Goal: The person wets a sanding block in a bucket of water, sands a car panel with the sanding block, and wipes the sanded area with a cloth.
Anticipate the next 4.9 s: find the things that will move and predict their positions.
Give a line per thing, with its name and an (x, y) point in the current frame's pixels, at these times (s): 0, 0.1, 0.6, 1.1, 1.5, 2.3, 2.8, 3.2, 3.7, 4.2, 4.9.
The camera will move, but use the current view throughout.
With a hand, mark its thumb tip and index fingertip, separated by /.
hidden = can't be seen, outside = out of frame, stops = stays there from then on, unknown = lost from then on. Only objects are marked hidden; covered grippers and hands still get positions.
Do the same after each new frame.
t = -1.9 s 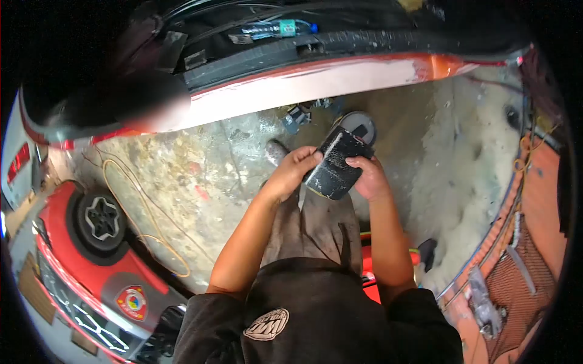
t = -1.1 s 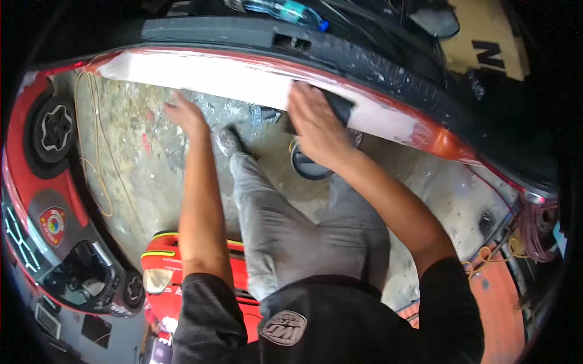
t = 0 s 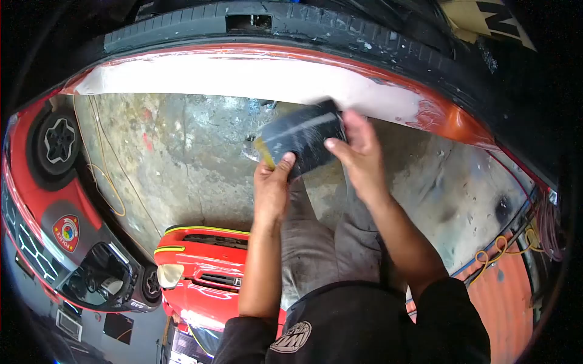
black sandpaper-wrapped sanding block: (302, 139) (320, 158) (349, 168) (360, 107) (268, 77) (275, 75) (222, 72) (322, 81) (284, 74) (278, 75) (214, 76)
left hand: (289, 156)/(289, 144) (303, 165)/(308, 158) (313, 170)/(320, 162) (175, 97)/(173, 95) (123, 63)/(113, 93) (123, 65)/(112, 93) (123, 65)/(112, 93) (124, 65)/(112, 93) (125, 65)/(113, 92) (111, 71)/(106, 97) (106, 72)/(102, 96)
right hand: (331, 138)/(343, 114) (340, 145)/(351, 112) (357, 172)/(354, 147) (361, 132)/(343, 91) (255, 100)/(234, 74) (262, 98)/(241, 70) (204, 88)/(186, 67) (297, 109)/(274, 74) (263, 98)/(238, 69) (259, 97)/(230, 71) (191, 94)/(177, 70)

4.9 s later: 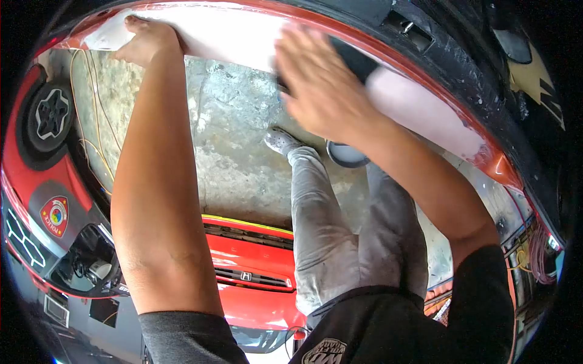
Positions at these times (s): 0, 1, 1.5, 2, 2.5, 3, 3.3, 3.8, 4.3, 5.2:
black sandpaper-wrapped sanding block: (330, 66) (408, 104) (389, 83) (324, 56) (350, 73) (471, 147) (472, 146) (472, 150) (397, 99) (351, 67)
left hand: (134, 21)/(118, 56) (134, 20)/(129, 50) (133, 17)/(128, 52) (130, 15)/(131, 46) (134, 17)/(107, 48) (318, 22)/(247, 15) (378, 55)/(317, 34) (437, 112)/(418, 81) (328, 62)/(327, 36) (243, 140)/(226, 122)
right hand: (287, 78)/(271, 38) (368, 117)/(364, 72) (357, 102)/(345, 59) (307, 79)/(285, 39) (333, 95)/(317, 56) (448, 162)/(454, 131) (447, 167)/(458, 135) (450, 165)/(458, 135) (378, 115)/(366, 79) (327, 91)/(301, 51)

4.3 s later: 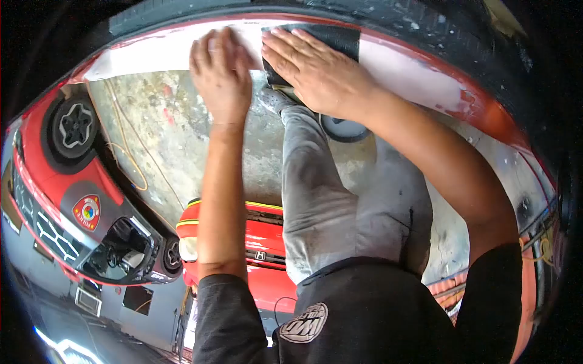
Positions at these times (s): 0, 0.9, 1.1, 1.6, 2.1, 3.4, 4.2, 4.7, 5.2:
black sandpaper-wrapped sanding block: (312, 55) (256, 43) (235, 42) (269, 41) (260, 37) (313, 48) (191, 50) (240, 45) (194, 39)
left hand: (239, 46)/(226, 28) (209, 123)/(195, 112) (263, 144)/(248, 127) (284, 166)/(270, 149) (285, 167)/(270, 148) (299, 168)/(283, 146) (259, 173)/(244, 159) (252, 175)/(238, 161) (255, 171)/(239, 156)
right hand: (294, 75)/(269, 48) (243, 69)/(213, 47) (232, 69)/(208, 47) (265, 68)/(231, 41) (258, 65)/(221, 42) (308, 77)/(264, 44) (186, 72)/(160, 53) (236, 72)/(205, 45) (190, 67)/(169, 44)

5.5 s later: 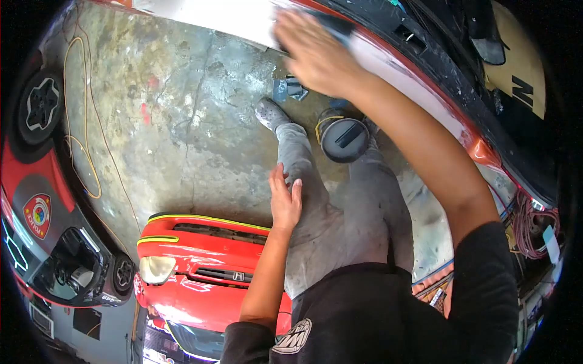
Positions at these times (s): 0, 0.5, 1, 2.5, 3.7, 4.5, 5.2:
black sandpaper-wrapped sanding block: (316, 33) (398, 80) (453, 131) (457, 165) (430, 197) (399, 226) (382, 250)
light green cloth: hidden hidden hidden (484, 215) (341, 45) (198, 18) (480, 190)
left hand: (298, 180)/(280, 163) (331, 182)/(315, 167) (350, 159)/(343, 154) (459, 237)/(454, 221) (344, 76)/(341, 67) (229, 7)/(193, 7) (470, 181)/(470, 165)
right hand: (290, 53)/(276, 20) (375, 98)/(372, 65) (438, 141)/(442, 120) (450, 180)/(459, 156) (424, 203)/(434, 185) (390, 232)/(400, 221) (383, 251)/(383, 244)

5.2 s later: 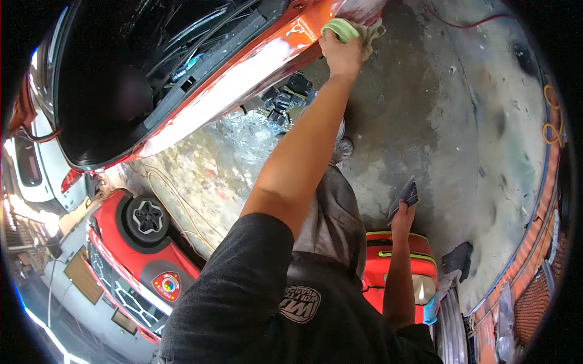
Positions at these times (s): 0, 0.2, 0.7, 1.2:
black sandpaper-wrapped sanding block: (404, 198) (401, 198) (388, 216) (339, 225)
light green cloth: (351, 33) (359, 79) (323, 122) (272, 138)
left hand: (356, 40)/(337, 33) (362, 93)/(354, 82) (328, 123)/(321, 109) (234, 101)/(221, 81)
right hand: (402, 198)/(406, 190) (398, 200)/(398, 194) (387, 216)/(386, 209) (335, 227)/(340, 219)

